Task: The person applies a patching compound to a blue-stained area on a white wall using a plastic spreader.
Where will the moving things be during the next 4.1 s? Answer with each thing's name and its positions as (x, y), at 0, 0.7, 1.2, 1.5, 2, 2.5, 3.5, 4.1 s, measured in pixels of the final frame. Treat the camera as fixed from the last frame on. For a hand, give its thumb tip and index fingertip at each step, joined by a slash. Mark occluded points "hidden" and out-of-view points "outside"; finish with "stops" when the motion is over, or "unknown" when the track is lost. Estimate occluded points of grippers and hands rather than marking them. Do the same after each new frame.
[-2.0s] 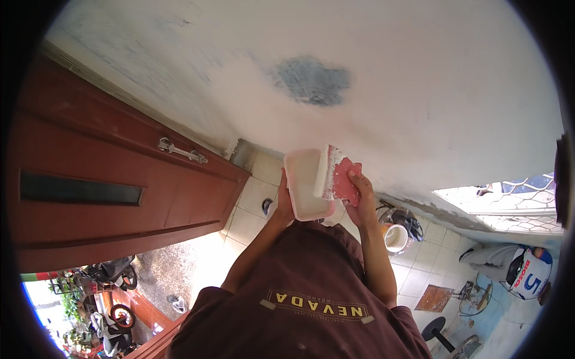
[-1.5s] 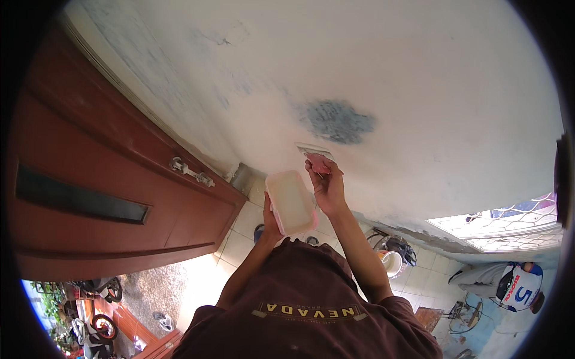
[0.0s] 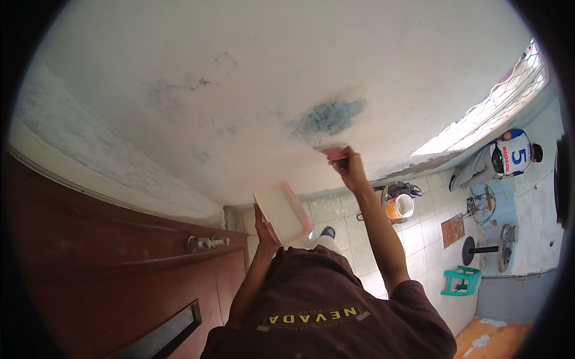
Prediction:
red plastic spreader: (332, 151) (358, 134) (332, 133) (365, 99) (329, 162) (366, 97) (369, 123) (362, 122)
pink plastic tub of patching compound: (283, 214) (277, 213) (280, 215) (280, 215) (277, 214) (282, 214) (321, 213) (331, 212)
left hand: (255, 206)/(276, 195) (252, 204)/(273, 193) (253, 204)/(274, 195) (255, 204)/(279, 193) (249, 207)/(269, 198) (255, 205)/(276, 194) (302, 224)/(309, 203) (311, 221)/(318, 202)
right hand: (344, 146)/(331, 151) (373, 131)/(360, 131) (346, 124)/(335, 129) (383, 98)/(368, 102) (339, 158)/(328, 164) (383, 100)/(370, 101) (382, 127)/(374, 131) (371, 123)/(365, 121)

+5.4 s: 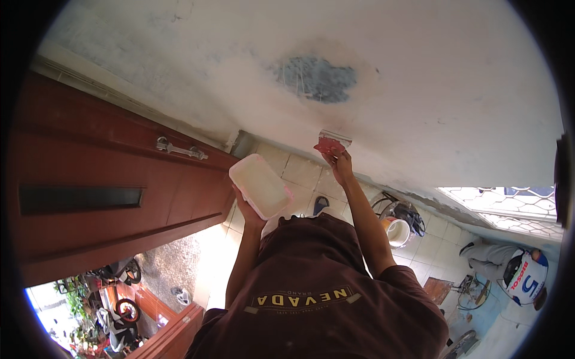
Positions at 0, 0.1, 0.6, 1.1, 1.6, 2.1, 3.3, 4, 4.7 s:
red plastic spreader: (332, 144) (334, 141) (325, 130) (319, 97) (313, 93) (327, 114) (365, 117) (272, 84) (279, 81)
pink plastic tub of patching compound: (261, 186) (258, 180) (256, 171) (254, 163) (252, 154) (254, 154) (257, 156) (252, 155) (252, 154)
right hand: (333, 148)/(330, 143) (334, 147)/(331, 143) (327, 134)/(324, 133) (332, 102)/(323, 98) (336, 102)/(324, 94) (340, 123)/(332, 117) (386, 129)/(373, 125) (266, 90)/(259, 99) (267, 86)/(266, 95)

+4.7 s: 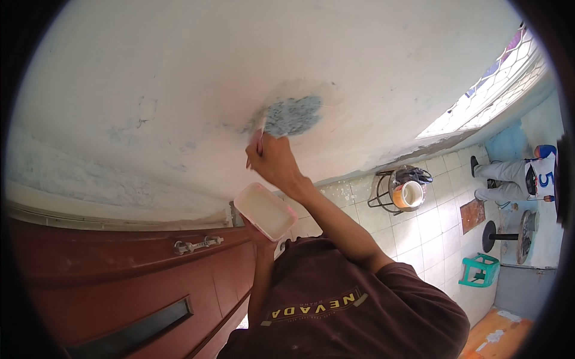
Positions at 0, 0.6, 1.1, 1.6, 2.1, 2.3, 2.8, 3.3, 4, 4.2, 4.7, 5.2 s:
red plastic spreader: (260, 136) (316, 131) (310, 159) (351, 92) (283, 133) (341, 94) (308, 115) (324, 156) (341, 152) (317, 120) (335, 141) (246, 146)
right hand: (253, 146)/(255, 154) (309, 133)/(310, 143) (322, 155)/(315, 159) (370, 111)/(352, 100) (299, 133)/(287, 131) (363, 114)/(345, 99) (333, 109)/(320, 108) (333, 151)/(328, 157) (343, 147)/(335, 157) (311, 121)/(311, 132) (337, 144)/(331, 148) (249, 165)/(252, 155)

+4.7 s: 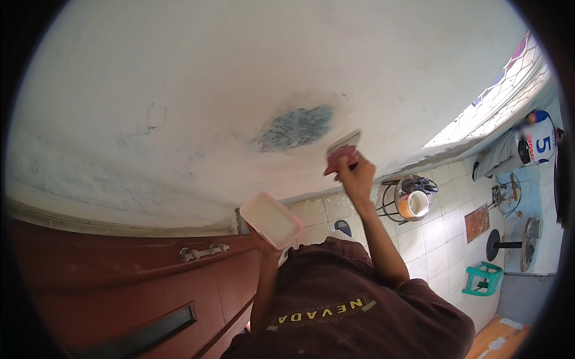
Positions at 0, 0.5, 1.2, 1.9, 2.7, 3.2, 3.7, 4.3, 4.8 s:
red plastic spreader: (342, 153) (253, 156) (310, 172) (331, 146) (368, 113) (277, 151) (288, 127) (317, 124) (356, 126)
pink plastic tub of patching compound: (271, 221) (268, 222) (268, 223) (273, 222) (274, 217) (250, 227) (255, 230) (269, 224) (268, 228)
left hand: (249, 221)/(267, 203) (242, 220)/(259, 204) (244, 222)/(262, 206) (249, 222)/(267, 203) (248, 218)/(270, 203) (227, 227)/(245, 213) (230, 227)/(248, 214) (246, 223)/(265, 212) (247, 228)/(267, 215)
right hand: (344, 155)/(338, 159) (256, 176)/(259, 166) (323, 175)/(319, 171) (349, 150)/(338, 148) (359, 135)/(373, 113) (284, 169)/(280, 151) (281, 147)/(280, 126) (310, 139)/(318, 122) (345, 141)/(352, 131)

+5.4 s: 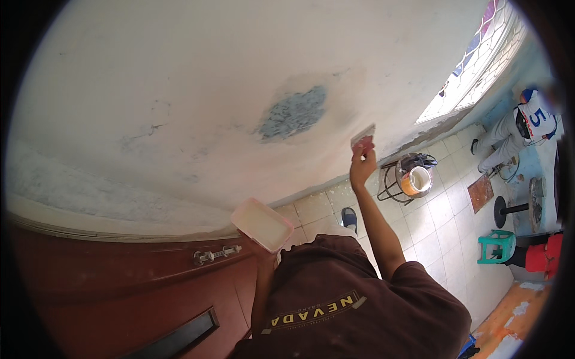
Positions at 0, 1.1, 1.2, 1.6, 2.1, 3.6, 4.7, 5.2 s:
red plastic spreader: (363, 140) (288, 139) (268, 155) (376, 122) (338, 123) (372, 77) (287, 161) (296, 174)
pink plastic tub of patching compound: (262, 224) (278, 213) (279, 212) (280, 210) (280, 211) (284, 210) (274, 209) (266, 228)
left hand: (240, 227)/(254, 211) (253, 216)/(268, 200) (255, 215)/(269, 200) (256, 212)/(272, 194) (256, 214)/(272, 195) (263, 212)/(280, 197) (252, 217)/(268, 200) (243, 233)/(258, 216)
right hand: (361, 146)/(361, 145) (279, 153)/(279, 137) (281, 165)/(276, 152) (374, 126)/(374, 128) (341, 138)/(340, 131) (367, 97)/(371, 88) (290, 165)/(287, 163) (305, 169)/(297, 169)

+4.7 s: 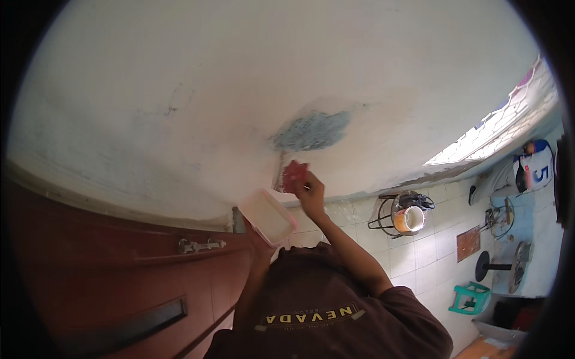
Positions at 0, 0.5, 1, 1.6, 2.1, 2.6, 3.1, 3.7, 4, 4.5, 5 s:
red plastic spreader: (291, 174) (296, 187) (374, 115) (336, 107) (316, 144) (353, 184) (293, 146) (295, 144) (345, 177) (361, 130) (398, 123)
pink plastic tub of patching compound: (267, 216) (255, 233) (254, 248) (253, 241) (251, 233) (264, 224) (279, 222) (298, 224) (311, 221) (314, 214) (320, 213)
left hand: (244, 219)/(264, 207) (231, 233)/(250, 220) (230, 240)/(251, 227) (228, 237)/(248, 223) (228, 229)/(249, 215) (239, 224)/(258, 211) (259, 224)/(278, 211) (281, 224)/(293, 208) (291, 228)/(302, 210) (293, 221)/(304, 202) (299, 215)/(313, 198)
right hand: (294, 179)/(291, 176) (306, 184)/(298, 182) (381, 129)/(368, 121) (355, 119)/(342, 117) (330, 136)/(322, 143) (354, 180)/(347, 185) (303, 152)/(293, 159) (299, 146)/(293, 158) (345, 172)/(338, 181) (373, 138)/(358, 148) (411, 117)/(402, 121)

